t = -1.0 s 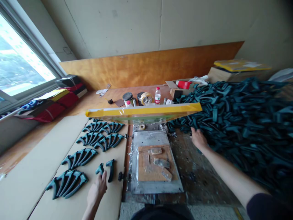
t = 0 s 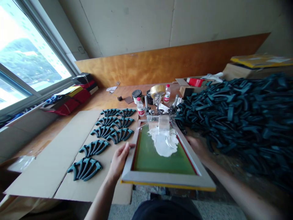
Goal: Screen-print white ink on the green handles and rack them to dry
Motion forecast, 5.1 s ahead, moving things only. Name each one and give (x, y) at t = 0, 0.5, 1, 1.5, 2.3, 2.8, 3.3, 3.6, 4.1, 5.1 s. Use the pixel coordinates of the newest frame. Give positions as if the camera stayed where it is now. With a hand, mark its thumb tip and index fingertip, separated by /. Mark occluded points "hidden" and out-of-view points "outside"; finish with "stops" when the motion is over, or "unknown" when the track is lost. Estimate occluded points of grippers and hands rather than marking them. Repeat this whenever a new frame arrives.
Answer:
screen-printing frame with green mesh: (164, 150) (160, 154) (161, 154) (165, 133) (163, 108) (163, 108) (163, 151) (160, 154) (160, 154) (166, 107)
small squeegee: (164, 123) (164, 153) (166, 163) (161, 119) (161, 119) (161, 119) (161, 119) (160, 134) (162, 148) hidden
green plastic handle: hidden hidden hidden (169, 155) (111, 165) (114, 167) stops
green plastic handle: hidden hidden hidden hidden hidden (174, 149) hidden hidden hidden (166, 151)
left hand: (129, 143)/(134, 143) (138, 156)/(136, 150) (138, 156)/(137, 151) (123, 127)/(132, 128) (118, 162)/(121, 169) (123, 142)/(122, 147) (127, 144)/(133, 145) (137, 157)/(133, 149) (138, 157)/(135, 151) (124, 114)/(131, 114)
right hand: (181, 139)/(177, 137) (168, 153)/(167, 156) (170, 160)/(165, 161) (178, 120)/(179, 119) (195, 140)/(198, 145) (179, 149)/(175, 148) (181, 141)/(177, 141) (163, 136)/(162, 132) (169, 152)/(166, 154) (171, 149)/(174, 150)

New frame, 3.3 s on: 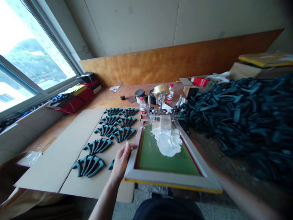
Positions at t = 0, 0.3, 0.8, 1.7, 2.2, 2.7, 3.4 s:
screen-printing frame with green mesh: (167, 152) (163, 154) (163, 154) (171, 107) (171, 107) (171, 107) (167, 151)
small squeegee: (165, 123) (163, 134) (166, 149) hidden hidden hidden (167, 122)
green plastic handle: hidden hidden hidden (169, 151) (116, 164) (111, 169) (108, 172)
left hand: (130, 143)/(136, 144) (140, 157)/(136, 149) (140, 156)/(138, 150) (127, 114)/(134, 114) (130, 162)/(133, 167) (118, 162)/(117, 174) (129, 142)/(137, 145)
right hand: (184, 141)/(180, 142) (166, 136)/(165, 132) (172, 152)/(169, 154) (174, 150)/(177, 150) (188, 143)/(183, 145) (204, 134)/(202, 135) (186, 146)/(181, 145)

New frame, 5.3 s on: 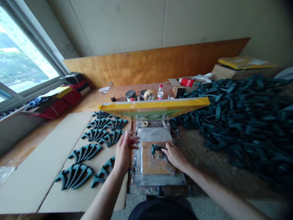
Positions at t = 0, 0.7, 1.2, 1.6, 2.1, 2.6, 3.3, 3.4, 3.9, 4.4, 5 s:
screen-printing frame with green mesh: (154, 110) (154, 110) (154, 110) (154, 110) (154, 110) (159, 109) (154, 155) (154, 155) (155, 156) (157, 111) (153, 108)
small squeegee: hidden hidden hidden hidden hidden hidden (157, 151) (161, 162) (157, 144) hidden hidden
green plastic handle: (117, 163) (117, 163) (117, 164) (121, 163) (119, 155) stops
green plastic handle: (111, 167) (111, 167) (112, 167) (115, 165) (114, 156) stops
green plastic handle: (106, 171) (106, 171) (105, 172) (107, 168) (108, 155) (108, 156) stops
green plastic handle: (98, 180) (98, 180) (96, 181) (96, 175) (101, 157) stops
green plastic handle: (157, 149) (121, 173) (92, 191) (91, 183) (95, 159) stops
green plastic handle: hidden hidden (158, 154) (152, 157) (150, 155) (150, 155) hidden hidden hidden (157, 153) (119, 166)

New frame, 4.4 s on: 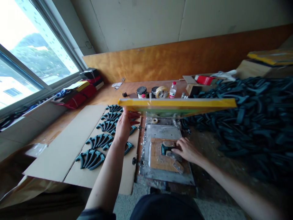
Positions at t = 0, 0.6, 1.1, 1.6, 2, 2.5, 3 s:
screen-printing frame with green mesh: (170, 108) (167, 105) (167, 105) (165, 151) (162, 152) (162, 152) (167, 144)
small squeegee: hidden hidden hidden (165, 124) (165, 138) (168, 161) (167, 118)
green plastic handle: (168, 149) (131, 155) (124, 165) stops
left hand: (125, 107)/(135, 110) (131, 162)/(131, 167) unknown
right hand: (175, 145)/(180, 145) (220, 150)/(211, 146) (192, 150)/(181, 144) unknown

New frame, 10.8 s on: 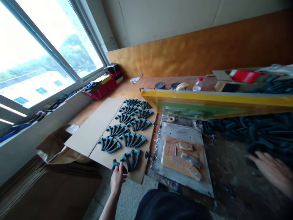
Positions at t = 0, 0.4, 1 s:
screen-printing frame with green mesh: (195, 103) (195, 103) (193, 126)
green plastic handle: (117, 165) (123, 162) hidden
green plastic handle: hidden (228, 146) (183, 151)
left hand: (122, 161)/(125, 166) (128, 158)/(127, 164) (144, 110)/(155, 117)

